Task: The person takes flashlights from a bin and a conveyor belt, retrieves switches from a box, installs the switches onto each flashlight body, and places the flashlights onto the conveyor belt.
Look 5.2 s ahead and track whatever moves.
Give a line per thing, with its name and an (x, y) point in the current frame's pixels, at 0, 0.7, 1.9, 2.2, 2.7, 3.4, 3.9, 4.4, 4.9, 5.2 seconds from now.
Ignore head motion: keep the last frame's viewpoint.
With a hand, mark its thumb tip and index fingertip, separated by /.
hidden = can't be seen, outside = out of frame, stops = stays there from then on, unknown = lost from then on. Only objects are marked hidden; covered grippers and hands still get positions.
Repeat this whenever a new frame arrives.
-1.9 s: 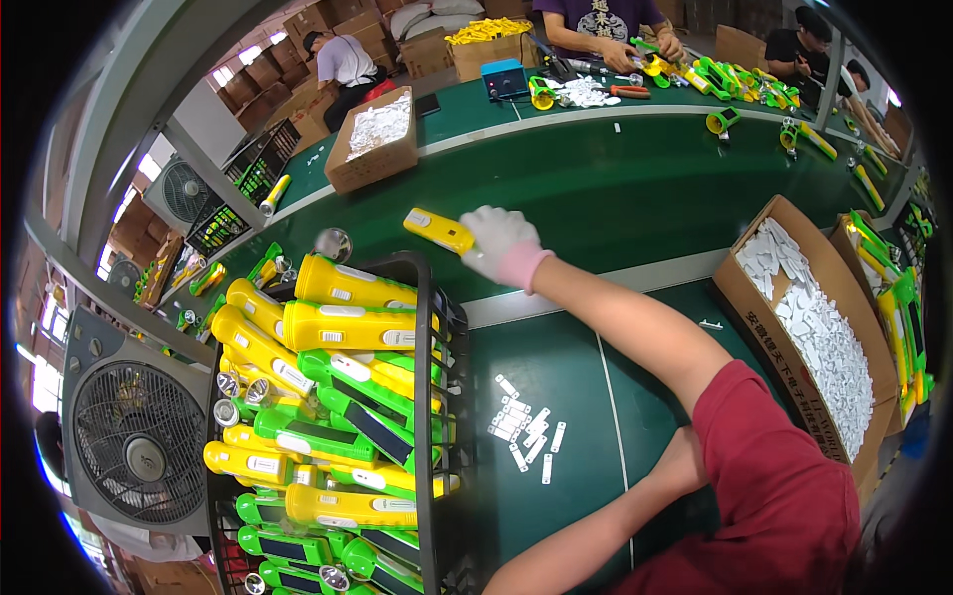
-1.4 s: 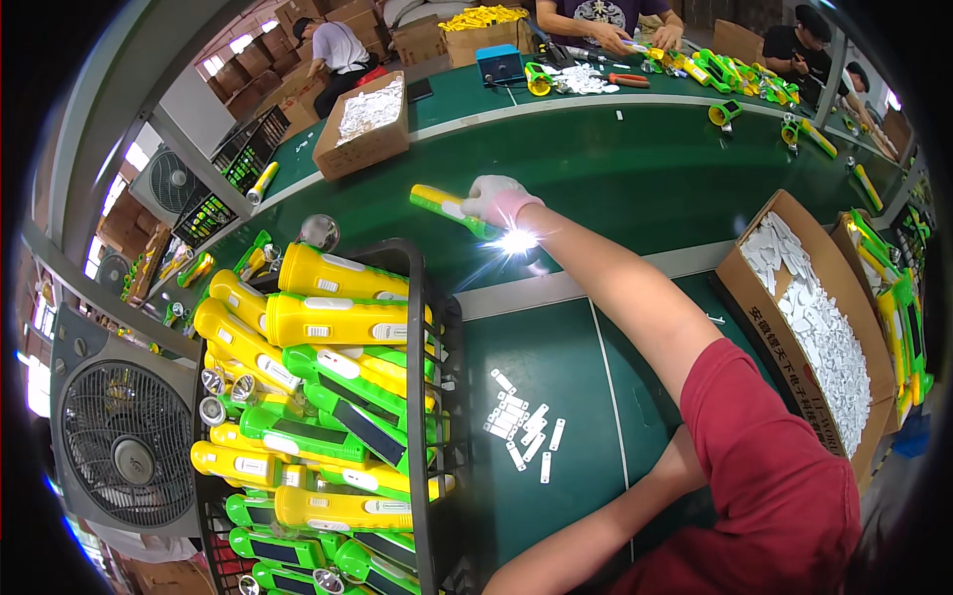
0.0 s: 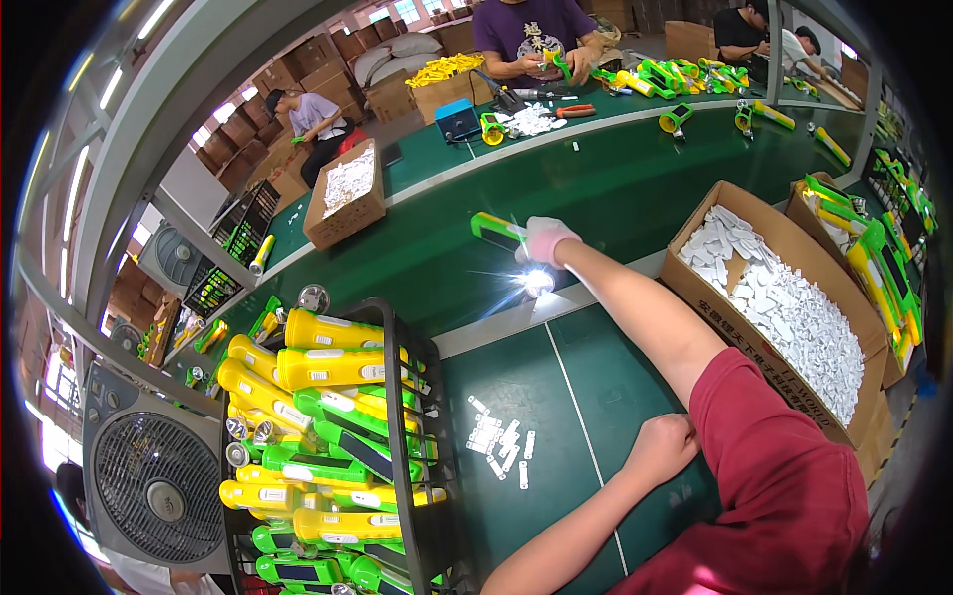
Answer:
yellow and green flashlight: (505, 235) (519, 287) (578, 344) (617, 347) (598, 363) (581, 354) (582, 355) (583, 355) (570, 356) (565, 352)
left hand: (700, 436)/(688, 433) (549, 359)/(581, 366) (581, 350)/(590, 338) (622, 356)/(625, 345) (607, 370)/(606, 359) (593, 362)/(595, 350) unknown
right hand: (526, 258)/(535, 246) (531, 252)/(520, 236) (770, 302)/(765, 286) (796, 322)/(790, 299) (810, 306)/(802, 299) (804, 287)/(797, 282) (803, 320)/(795, 314) (664, 357)/(661, 353) (617, 382)/(618, 375) (611, 371)/(610, 360)

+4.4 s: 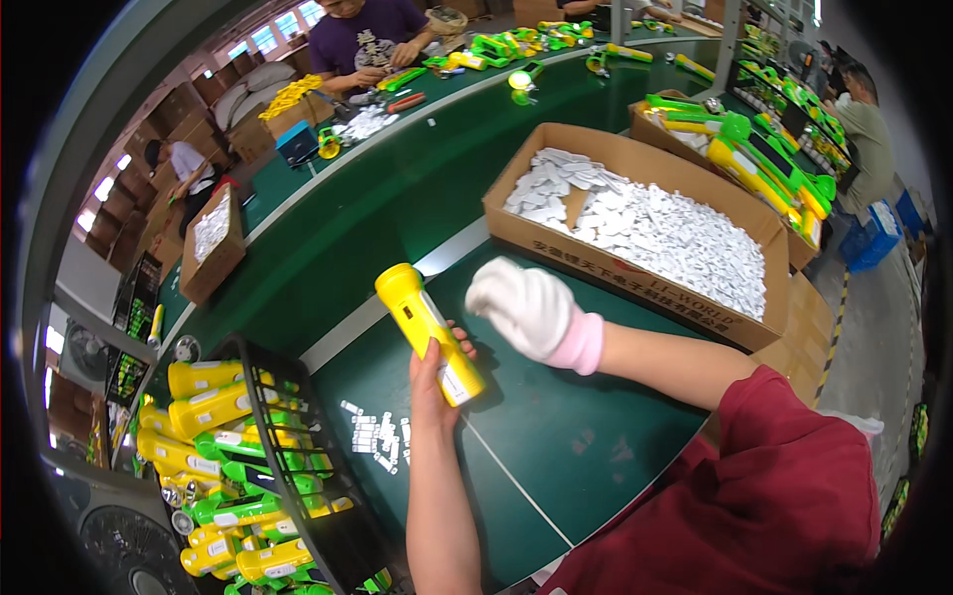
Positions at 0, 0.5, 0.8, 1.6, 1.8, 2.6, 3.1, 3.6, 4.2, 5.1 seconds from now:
yellow and green flashlight: (427, 333) (415, 337) (411, 334) (459, 333) (461, 332) stops
small white switch: hidden (441, 330) (446, 332) (456, 306) (459, 306) (461, 305) hidden hidden hidden hidden
left hand: (431, 338)/(444, 323) (445, 342)/(435, 325) (448, 339)/(426, 325) (475, 348)/(467, 327) (479, 347)/(470, 327) (483, 348)/(473, 323) (483, 351)/(473, 329) (482, 350)/(473, 328) (480, 349)/(466, 325) (482, 350)/(465, 324)
right hand: (494, 309)/(487, 306) (458, 348)/(455, 342) (455, 340)/(453, 329) (470, 309)/(470, 302) (471, 307)/(472, 303) (467, 305)/(470, 289) (464, 307)/(472, 264) (457, 307)/(461, 269) stops

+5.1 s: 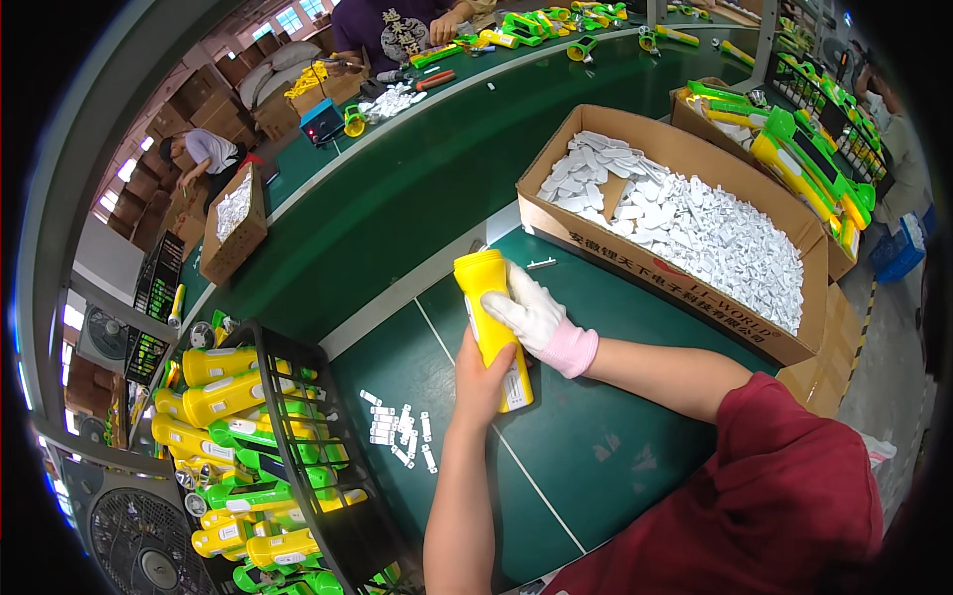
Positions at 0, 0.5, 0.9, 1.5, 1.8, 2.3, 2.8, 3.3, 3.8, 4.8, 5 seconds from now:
yellow and green flashlight: (494, 330) (500, 327) (512, 313) (437, 332) (436, 329) (457, 271) (434, 186) (438, 172) (463, 160) stops
yellow and green flashlight with split halves: hidden hidden hidden hidden hidden hidden (240, 329) (240, 329) (240, 329) (309, 306) (325, 290)
left hand: (510, 343)/(494, 314) (515, 344)/(496, 310) (522, 333)/(502, 307) (413, 346)/(404, 305) (429, 343)/(434, 306) (476, 331)/(449, 316) (505, 327)/(496, 339) (510, 331)/(502, 342) (525, 341)/(523, 335) (517, 332)/(511, 340) (515, 331)/(507, 343)
right hand: (488, 295)/(489, 261) (490, 291)/(490, 255) (487, 298)/(480, 259) (514, 267)/(504, 273) (486, 354)/(473, 327) (459, 288)/(470, 267) (413, 190)/(440, 181) (417, 171)/(432, 167) (279, 319)/(258, 310) (343, 275)/(342, 274) (377, 255)/(374, 249)

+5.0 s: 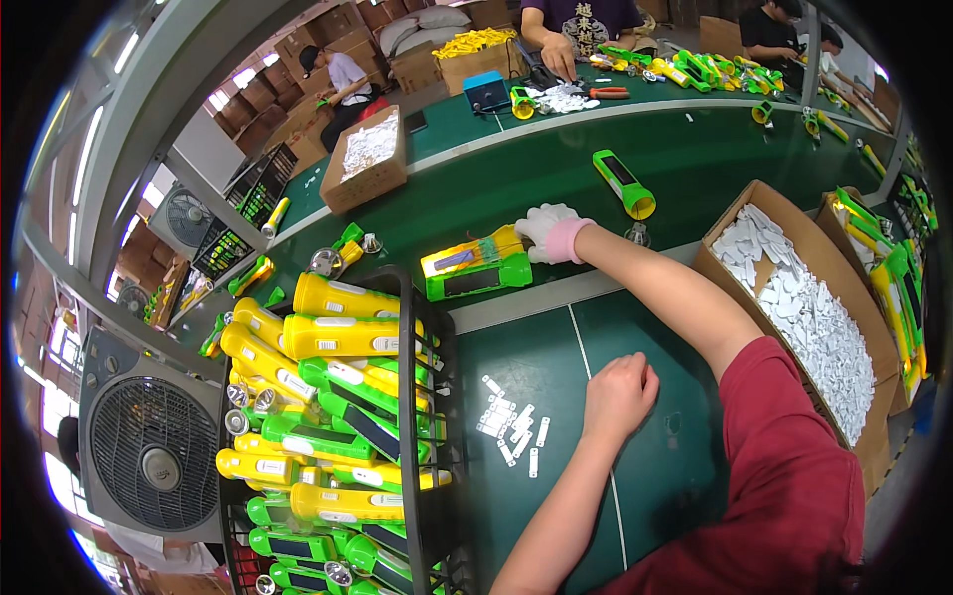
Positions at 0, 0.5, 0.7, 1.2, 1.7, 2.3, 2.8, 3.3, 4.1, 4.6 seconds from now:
yellow and green flashlight with split halves: (476, 263) (479, 267) (477, 267) (471, 266) (485, 263) (690, 228) (826, 230) (874, 192) (873, 202) (867, 203)
left hand: (650, 368)/(638, 377) (652, 368)/(639, 376) (648, 368)/(637, 377) (638, 371)/(627, 375) (639, 370)/(626, 377) (627, 365)/(614, 375) stops
right hand: (530, 246)/(526, 239) (493, 250)/(489, 233) (494, 264)/(488, 228) (495, 272)/(492, 252) (517, 270)/(515, 261) (643, 229)/(635, 235) (799, 237)/(784, 233) (864, 207)/(873, 201) (868, 213)/(870, 204) (861, 201)/(863, 205)

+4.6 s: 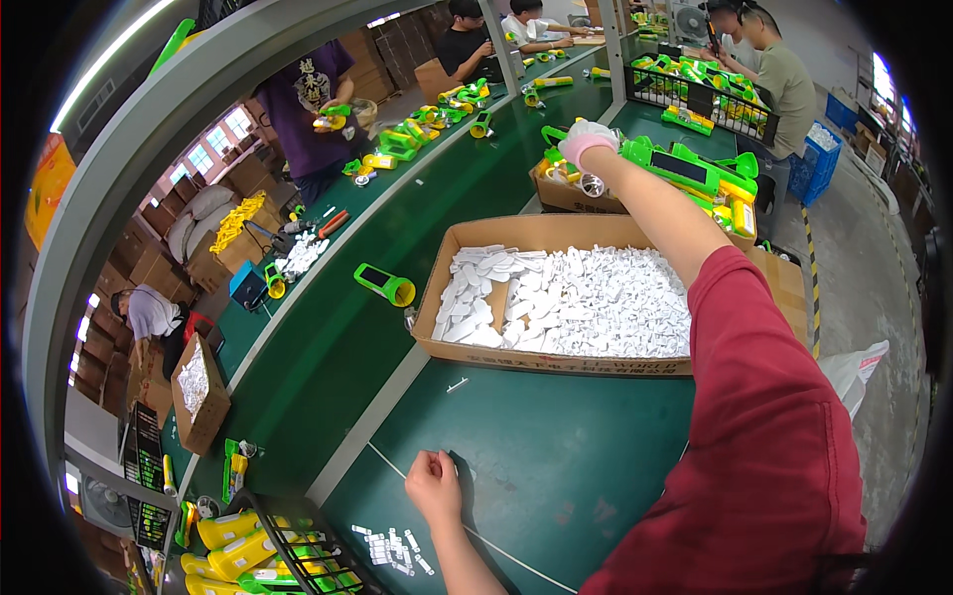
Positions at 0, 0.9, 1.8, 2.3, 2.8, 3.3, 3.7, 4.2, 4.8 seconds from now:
yellow and green flashlight: (234, 469) (234, 469) (234, 469) (234, 469) (228, 475) (260, 472) (266, 470) (276, 466) (385, 476)
left hand: (442, 454)/(439, 469) (441, 454)/(438, 469) (448, 446)/(447, 455) (469, 449)/(462, 450) (473, 444)/(465, 444) (448, 445)/(447, 455) (459, 448)/(454, 452) (446, 442)/(448, 452) (377, 463)/(411, 438)
right hand: (569, 144)/(577, 143) (556, 166)/(566, 133) (339, 435)/(339, 426) (260, 454)/(247, 447) (255, 458)/(256, 453) (305, 432)/(297, 430) (313, 455)/(271, 444) (302, 439)/(294, 442) (410, 441)/(388, 444)

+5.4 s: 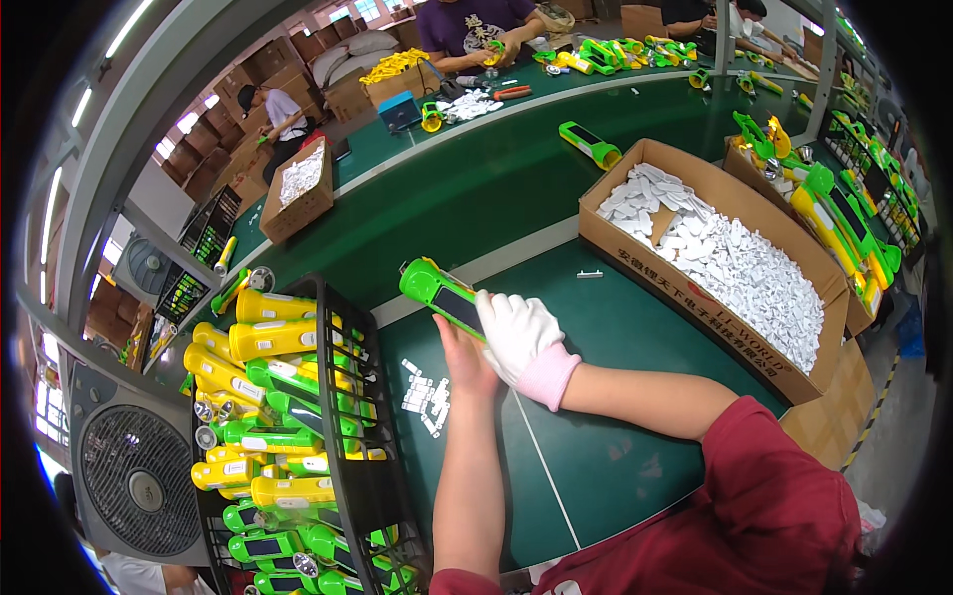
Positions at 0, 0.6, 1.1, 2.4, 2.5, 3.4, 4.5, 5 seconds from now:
yellow and green flashlight: (454, 302) (446, 300) (442, 300) (447, 297) (451, 295) (458, 296) (489, 289) (495, 288)
white oval switch cover: hidden hidden hidden hidden hidden hidden (664, 170) (532, 204)
left hand: (434, 315)/(466, 289) (440, 313)/(461, 291) (439, 314)/(458, 292) (448, 312)/(461, 290) (455, 312)/(463, 288) (473, 309)/(462, 293) (482, 309)/(477, 287) (482, 306)/(486, 285)
right hand: (492, 336)/(486, 298) (486, 330)/(481, 290) (487, 335)/(474, 291) (488, 334)/(466, 289) (489, 331)/(468, 283) (511, 359)/(495, 303) (663, 170)/(667, 175) (523, 197)/(528, 213)

